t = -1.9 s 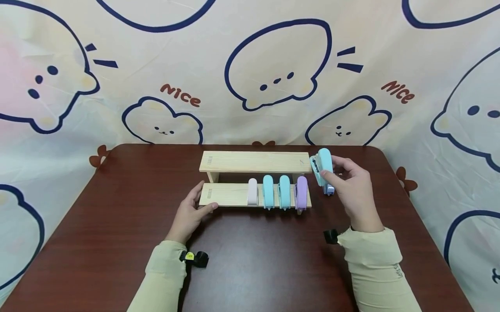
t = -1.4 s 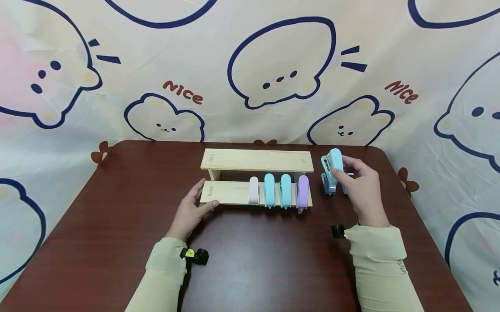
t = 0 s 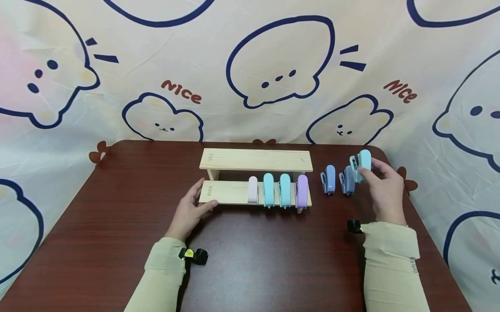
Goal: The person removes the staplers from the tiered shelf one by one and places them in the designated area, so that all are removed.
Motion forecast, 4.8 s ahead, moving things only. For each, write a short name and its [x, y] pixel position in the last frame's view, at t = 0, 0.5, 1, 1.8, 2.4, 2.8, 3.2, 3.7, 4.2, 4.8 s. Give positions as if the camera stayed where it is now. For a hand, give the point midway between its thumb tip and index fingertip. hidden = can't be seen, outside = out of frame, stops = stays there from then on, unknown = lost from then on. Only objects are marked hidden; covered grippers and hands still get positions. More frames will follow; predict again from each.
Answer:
light teal stapler: [362, 166] [368, 169] [369, 174] [367, 179] stops
right hand: [359, 161] [365, 164] [367, 169] [365, 175] [364, 175] [365, 176] [365, 176] [366, 176] [368, 182] [368, 184]

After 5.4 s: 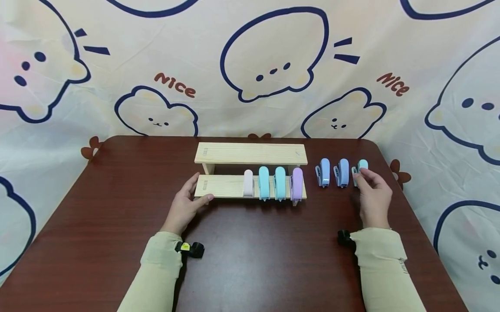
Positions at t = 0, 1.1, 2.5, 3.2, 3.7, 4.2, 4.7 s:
purple stapler: [297, 185] [297, 185] [297, 186] [304, 185] [311, 185] stops
right hand: [352, 170] [303, 175] [292, 178] [300, 177] [307, 175] stops

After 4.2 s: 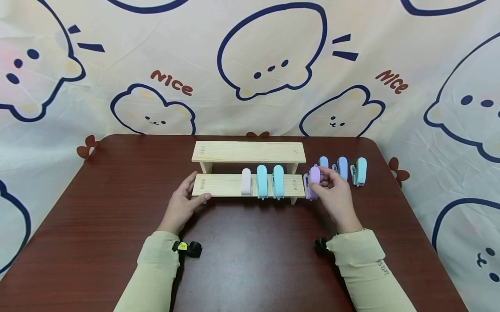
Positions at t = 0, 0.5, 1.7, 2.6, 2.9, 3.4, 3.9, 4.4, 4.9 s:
right hand: [309, 174] [308, 175] [303, 180] [303, 182] [304, 182] [305, 183] [307, 179] [307, 174] [300, 178]

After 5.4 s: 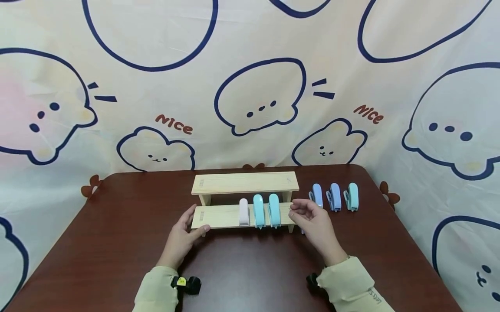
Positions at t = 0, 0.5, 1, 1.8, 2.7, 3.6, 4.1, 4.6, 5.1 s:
light teal stapler: [274, 211] [274, 211] [274, 211] [273, 210] [276, 211] [281, 212] [285, 212] [291, 211] [296, 210]
right hand: [285, 207] [279, 211] [271, 208] [267, 202] [270, 204] [275, 204] [280, 203] [285, 201] [290, 200]

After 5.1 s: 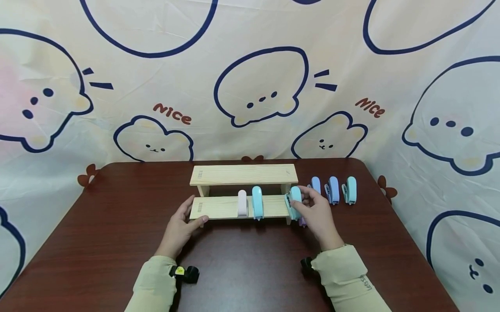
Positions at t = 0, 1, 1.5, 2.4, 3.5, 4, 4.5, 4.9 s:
light teal stapler: [295, 204] [300, 205] [303, 204] [311, 204] [316, 206] [316, 208] [318, 211] [319, 213]
right hand: [289, 193] [295, 195] [297, 194] [305, 194] [311, 197] [312, 200] [313, 203] [314, 206]

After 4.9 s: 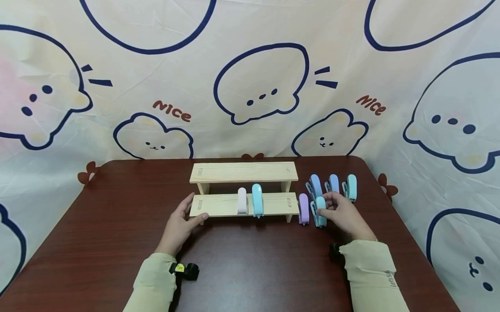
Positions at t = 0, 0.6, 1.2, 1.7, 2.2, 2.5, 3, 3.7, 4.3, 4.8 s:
right hand: [314, 204] [320, 205] [324, 204] [322, 202] [319, 202] [318, 203] [316, 203] [316, 201] [320, 189] [314, 187]

